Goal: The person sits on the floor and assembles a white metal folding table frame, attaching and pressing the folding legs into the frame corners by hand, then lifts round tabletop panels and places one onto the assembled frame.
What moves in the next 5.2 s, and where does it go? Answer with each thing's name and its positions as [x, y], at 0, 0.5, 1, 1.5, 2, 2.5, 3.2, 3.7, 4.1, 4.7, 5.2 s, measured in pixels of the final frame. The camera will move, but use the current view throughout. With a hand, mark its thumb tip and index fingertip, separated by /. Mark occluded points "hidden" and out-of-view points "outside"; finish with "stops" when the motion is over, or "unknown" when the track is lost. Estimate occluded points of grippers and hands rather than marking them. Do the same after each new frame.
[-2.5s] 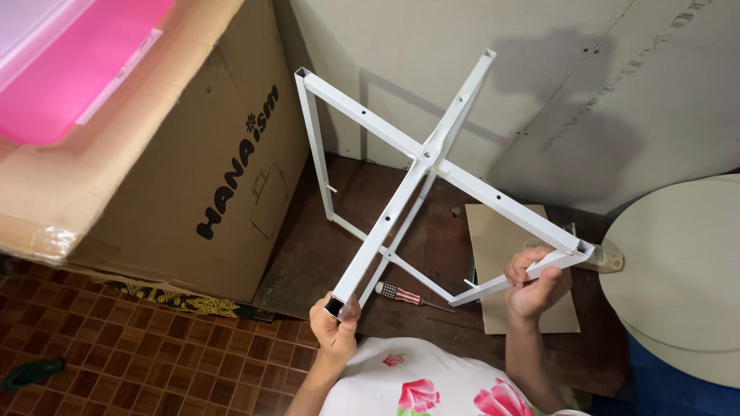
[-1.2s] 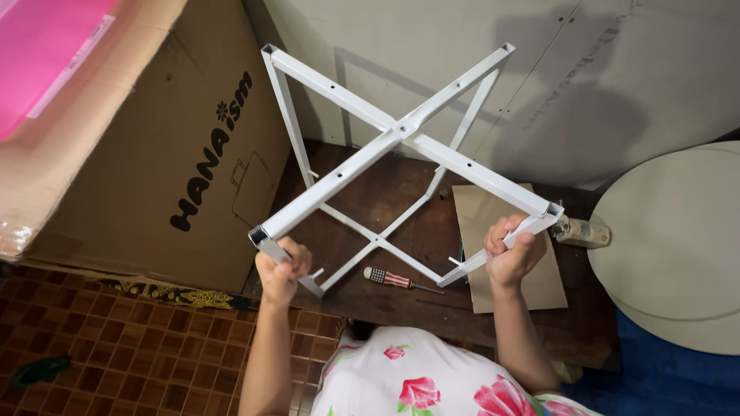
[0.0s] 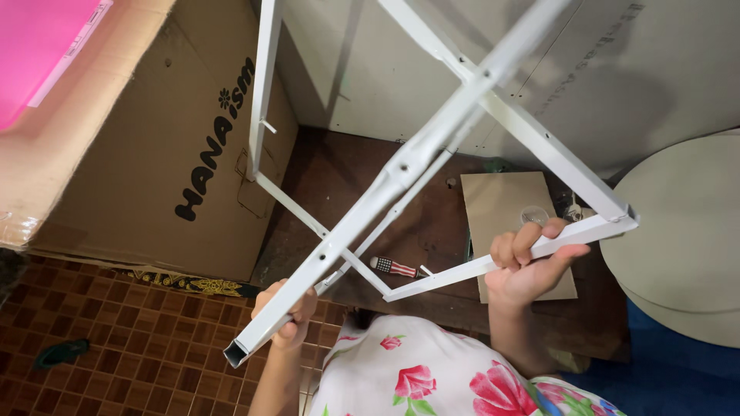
white metal rectangular frame: [509, 116] [487, 91] [441, 106] [384, 81] [291, 72] [223, 54] [203, 55] stops
white metal frame with foot sockets: [405, 168] [457, 223] [514, 257] [469, 226] [417, 212] [398, 217] [381, 198] [319, 191] [260, 147] [575, 142] [590, 194]
left hand: [286, 331]/[292, 320] [304, 339]/[313, 330] [350, 346]/[345, 343] [328, 337]/[323, 339] [284, 348]/[289, 343] [253, 353]/[261, 347] [244, 337]/[251, 330] [194, 355]/[215, 348] [252, 316]/[276, 324] [403, 267]/[420, 269] [379, 260]/[385, 258]
right hand: [588, 254]/[544, 235] [576, 262]/[536, 238] [503, 251]/[485, 238] [407, 228]/[396, 212] [300, 239]/[300, 218] [206, 226]/[206, 202] [207, 240]/[204, 198] [459, 245]/[453, 237] [530, 241]/[512, 226] outside [627, 239]/[646, 212]

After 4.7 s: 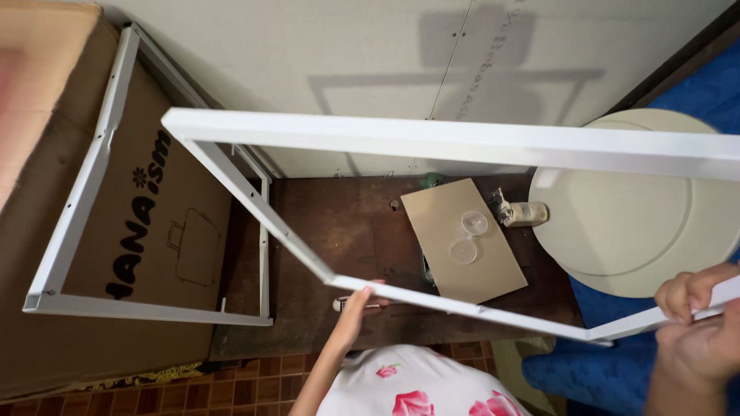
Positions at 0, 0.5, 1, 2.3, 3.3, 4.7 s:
white metal frame with foot sockets: [486, 142] [492, 195] [402, 206] [406, 207] [398, 207] [437, 212]
left hand: [366, 286]/[383, 284] [340, 287]/[346, 284] [287, 251]/[269, 214] [272, 173]/[270, 184] [273, 169]/[274, 181] [271, 168]/[275, 170]
right hand: outside/[701, 301] [528, 228]/[537, 203] [400, 220]/[395, 189] [371, 303]/[352, 284] [216, 149]/[250, 163] [228, 152]/[267, 165]

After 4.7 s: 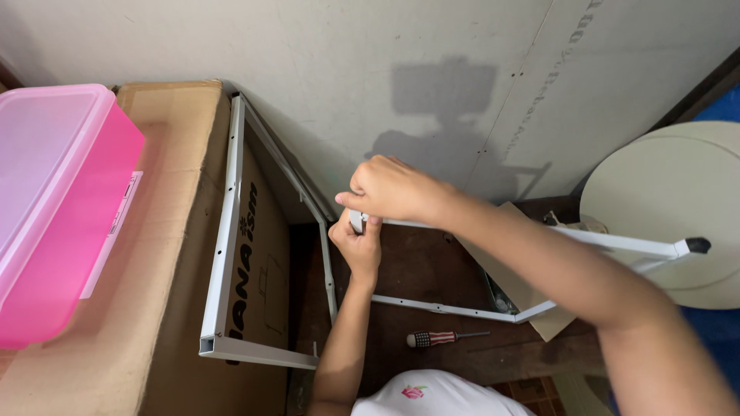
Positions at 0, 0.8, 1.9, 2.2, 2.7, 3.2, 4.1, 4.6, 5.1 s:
white metal frame with foot sockets: [555, 235] [430, 223] [483, 236] [484, 235] [485, 241] [480, 243] stops
left hand: [379, 208]/[373, 210] [384, 207]/[374, 214] [365, 206]/[361, 194] [373, 197]/[354, 189] [339, 208]/[367, 199] [361, 188]/[339, 199] [363, 195]/[349, 194] [367, 217]/[375, 210] [351, 209]/[360, 211]
right hand: [343, 197]/[376, 206] [339, 197]/[381, 191] [385, 213]/[415, 235] [385, 213]/[415, 233] [383, 219]/[416, 237] [379, 221]/[413, 240] stops

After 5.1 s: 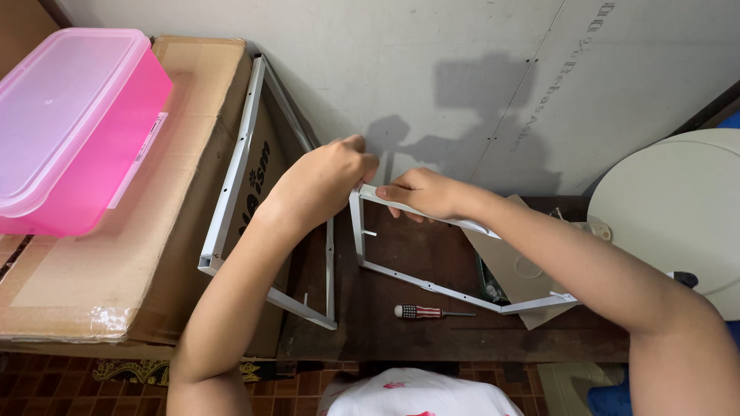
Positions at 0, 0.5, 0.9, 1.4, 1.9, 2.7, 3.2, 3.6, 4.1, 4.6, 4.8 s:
left hand: [347, 175]/[355, 178] [345, 168]/[350, 167] [363, 164]/[344, 162] [351, 183]/[368, 168] [365, 157]/[356, 153] [357, 175]/[359, 164] [348, 178]/[359, 164] [372, 165]/[351, 161] [359, 172]/[362, 163] [361, 177]/[358, 173] [363, 161]/[345, 156]

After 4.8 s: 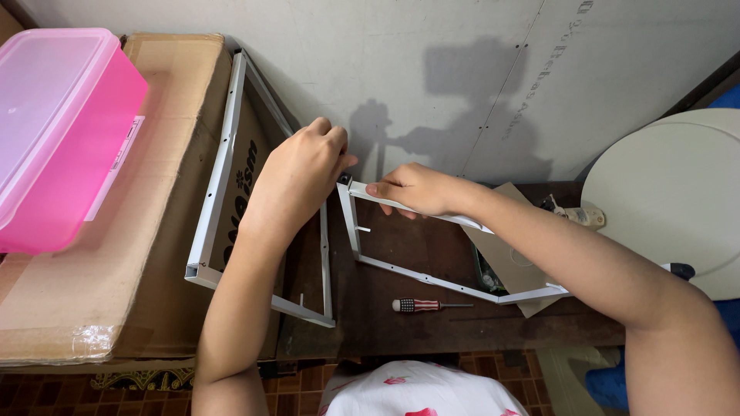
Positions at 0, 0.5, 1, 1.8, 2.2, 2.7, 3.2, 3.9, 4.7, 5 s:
white metal frame with foot sockets: [462, 220] [456, 218] [492, 237] [487, 235] [491, 236] [489, 240] [499, 263] [428, 339] [369, 318] [365, 296]
black screw-in foot: [345, 177] [373, 167] [408, 130] [505, 214] [526, 231] [532, 225] stops
left hand: [350, 158]/[332, 153] [378, 173]/[374, 158] [444, 225]/[430, 196] [439, 217]/[424, 205] [445, 218]/[429, 206] [444, 222]/[428, 208] [461, 243]/[432, 224] [358, 376]/[345, 366] [432, 215]/[439, 206] [440, 140]/[442, 136]
right hand: [366, 187]/[395, 214] [377, 174]/[381, 164] [413, 135]/[412, 158] [565, 194]/[561, 195] [527, 232]/[530, 232] [553, 207]/[543, 204] [692, 322]/[694, 298] [536, 185]/[534, 183] [448, 175]/[433, 170] [440, 165]/[428, 172]

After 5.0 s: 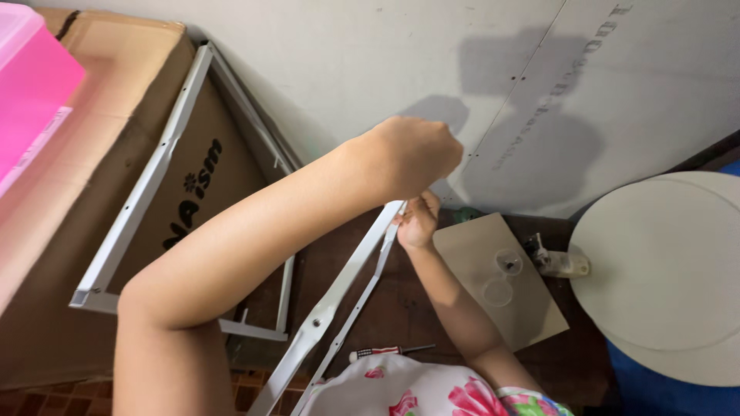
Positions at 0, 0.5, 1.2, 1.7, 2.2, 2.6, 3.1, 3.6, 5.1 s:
white metal frame with foot sockets: [317, 322] [298, 306] [300, 308] [295, 306] stops
left hand: [412, 176]/[414, 172] [400, 169]/[406, 164] [415, 176]/[418, 162] [419, 171]/[404, 161] [399, 173]/[421, 180] [426, 146]/[411, 134] [417, 159]/[410, 149] [400, 167]/[420, 168] [419, 162]/[437, 161]
right hand: [418, 194]/[406, 198] [416, 193]/[393, 189] [415, 190]/[392, 190] [408, 187]/[391, 184] [410, 191]/[389, 186] [408, 192]/[388, 177] [412, 195]/[392, 184] [413, 195]/[393, 189] [418, 198]/[399, 180]

